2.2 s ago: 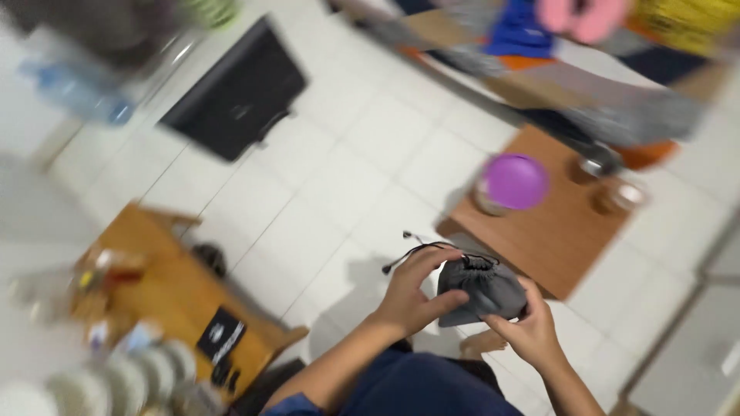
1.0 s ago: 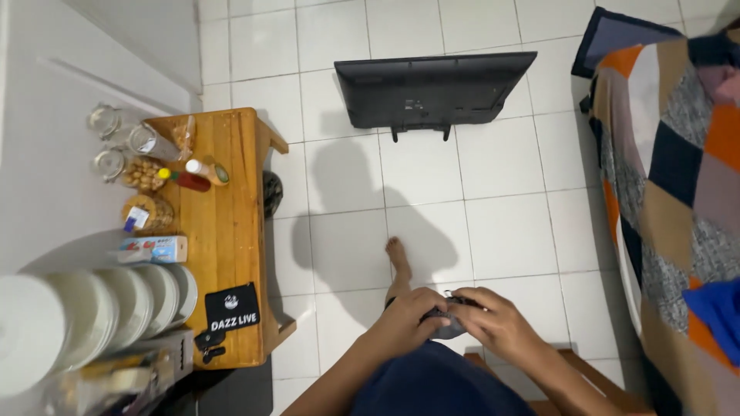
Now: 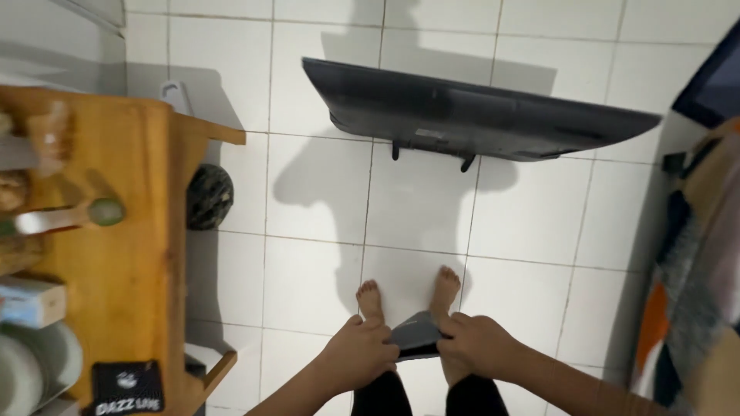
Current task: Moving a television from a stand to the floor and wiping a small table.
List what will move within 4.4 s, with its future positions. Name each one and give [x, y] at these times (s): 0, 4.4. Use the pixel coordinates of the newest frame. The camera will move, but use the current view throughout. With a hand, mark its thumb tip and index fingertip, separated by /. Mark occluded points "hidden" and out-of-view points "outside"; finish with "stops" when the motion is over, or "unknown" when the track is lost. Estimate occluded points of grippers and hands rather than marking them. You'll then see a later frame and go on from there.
gray drawstring pouch: [416, 336] [281, 190]
left hand: [389, 367]/[384, 359] [250, 166]/[237, 164]
right hand: [449, 360]/[452, 353] [405, 138]/[407, 117]

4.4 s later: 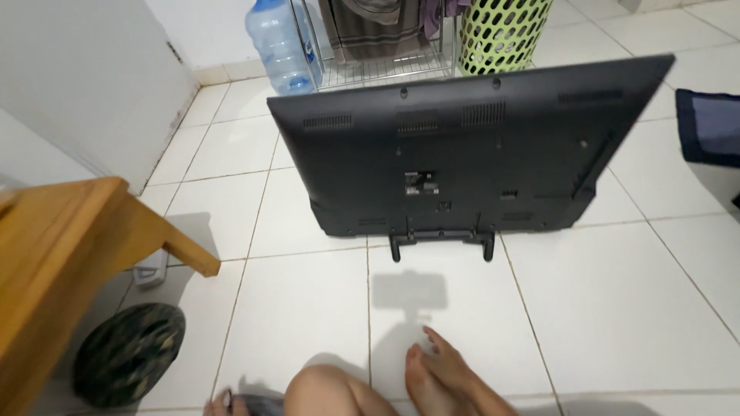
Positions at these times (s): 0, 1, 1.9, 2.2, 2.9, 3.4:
gray drawstring pouch: [259, 406] hidden hidden [271, 334] stops
black flat-screen television: [457, 156] [456, 122] [456, 160] [456, 164] [463, 168] [463, 168]
left hand: [238, 379]/[225, 373] [266, 109]/[260, 102] [274, 140]/[263, 129] [282, 147]/[268, 137] [423, 286]/[412, 271] [445, 315]/[445, 305]
right hand: [428, 350]/[428, 325] [597, 138]/[642, 110] [613, 163]/[635, 145] [603, 169]/[640, 137] [513, 268]/[530, 251] [487, 289]/[491, 269]

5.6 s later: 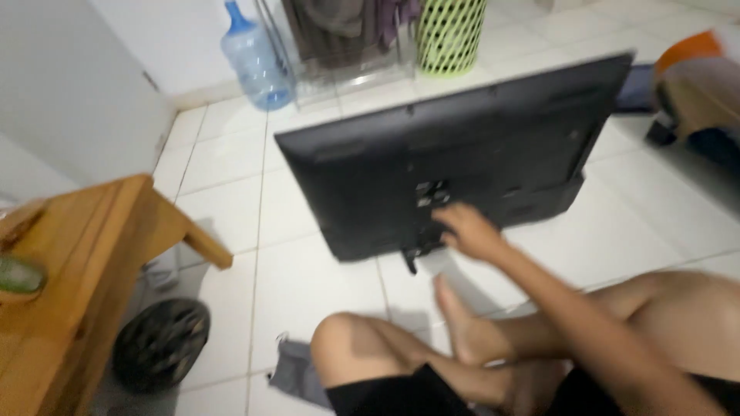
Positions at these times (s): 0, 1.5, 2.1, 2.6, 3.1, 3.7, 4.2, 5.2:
black flat-screen television: [457, 162] [378, 168] [384, 133] [317, 168] stops
left hand: outside/[504, 408] outside [440, 275]/[435, 278] outside outside outside [470, 131]/[468, 141] [702, 34]/[692, 59]
right hand: [444, 240]/[435, 216] [455, 193]/[441, 149] [420, 162]/[405, 130] [625, 239]/[574, 229] [597, 198]/[558, 196] [447, 148]/[429, 149] [502, 101]/[493, 104] [464, 83]/[457, 95]

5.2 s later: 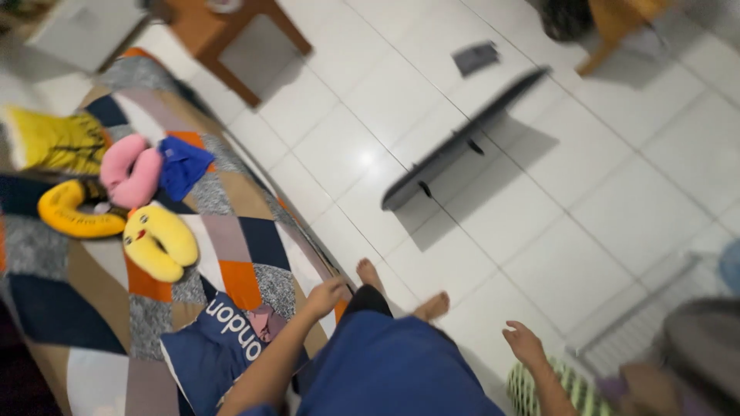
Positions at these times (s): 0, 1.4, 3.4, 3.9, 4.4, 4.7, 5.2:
patterned canister with purple lid: [224, 5] [224, 5] outside outside hidden hidden hidden
left hand: [343, 291]/[346, 283] [263, 181]/[267, 182] unknown
right hand: [505, 331]/[509, 324] [288, 35]/[295, 36] outside outside outside outside outside

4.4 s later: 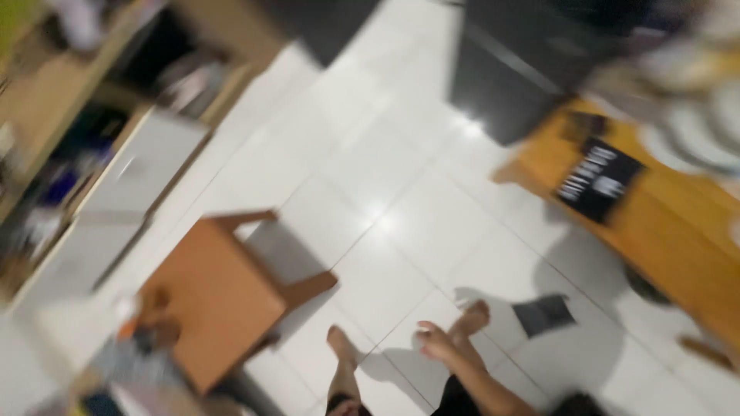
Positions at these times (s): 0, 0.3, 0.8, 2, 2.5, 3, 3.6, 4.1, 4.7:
steel mug: [155, 336] [155, 336] [155, 336] [208, 335] [273, 319] [467, 267] [639, 180] [684, 134] [682, 126]
small clear snack jar: [141, 305] [141, 305] [141, 305] [321, 291] [413, 313] [578, 350] [687, 224] outside outside
left hand: [361, 415]/[362, 407] outside outside [217, 350]/[225, 349] [277, 349]/[285, 343] [454, 296]/[459, 299] [607, 200]/[597, 205] [648, 154]/[638, 160] [647, 156]/[640, 140]
right hand: [418, 333]/[422, 319] [388, 330]/[384, 316] [201, 345]/[201, 326] [329, 291]/[344, 269] [407, 329]/[433, 301] [566, 359]/[617, 354] [667, 219]/[718, 219] [718, 146]/outside [584, 215]/[603, 211]

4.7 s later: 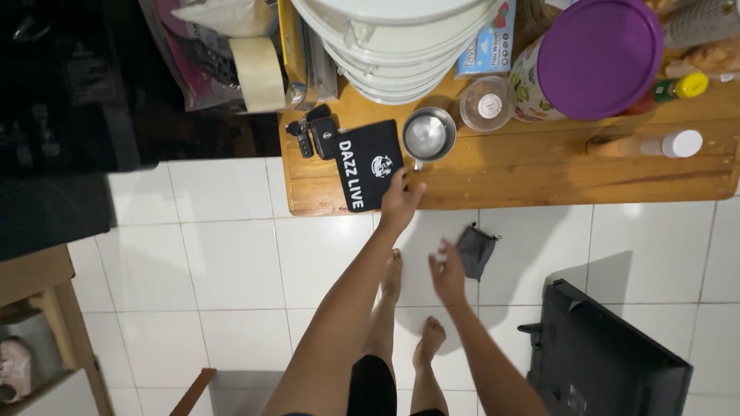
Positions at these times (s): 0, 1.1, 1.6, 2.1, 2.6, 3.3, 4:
small brown square table: [194, 395] [194, 395] [194, 395] outside outside outside outside
left hand: [424, 182]/[410, 167] outside outside outside outside outside outside
right hand: [430, 255]/[443, 238] outside/[448, 415] outside outside outside outside outside

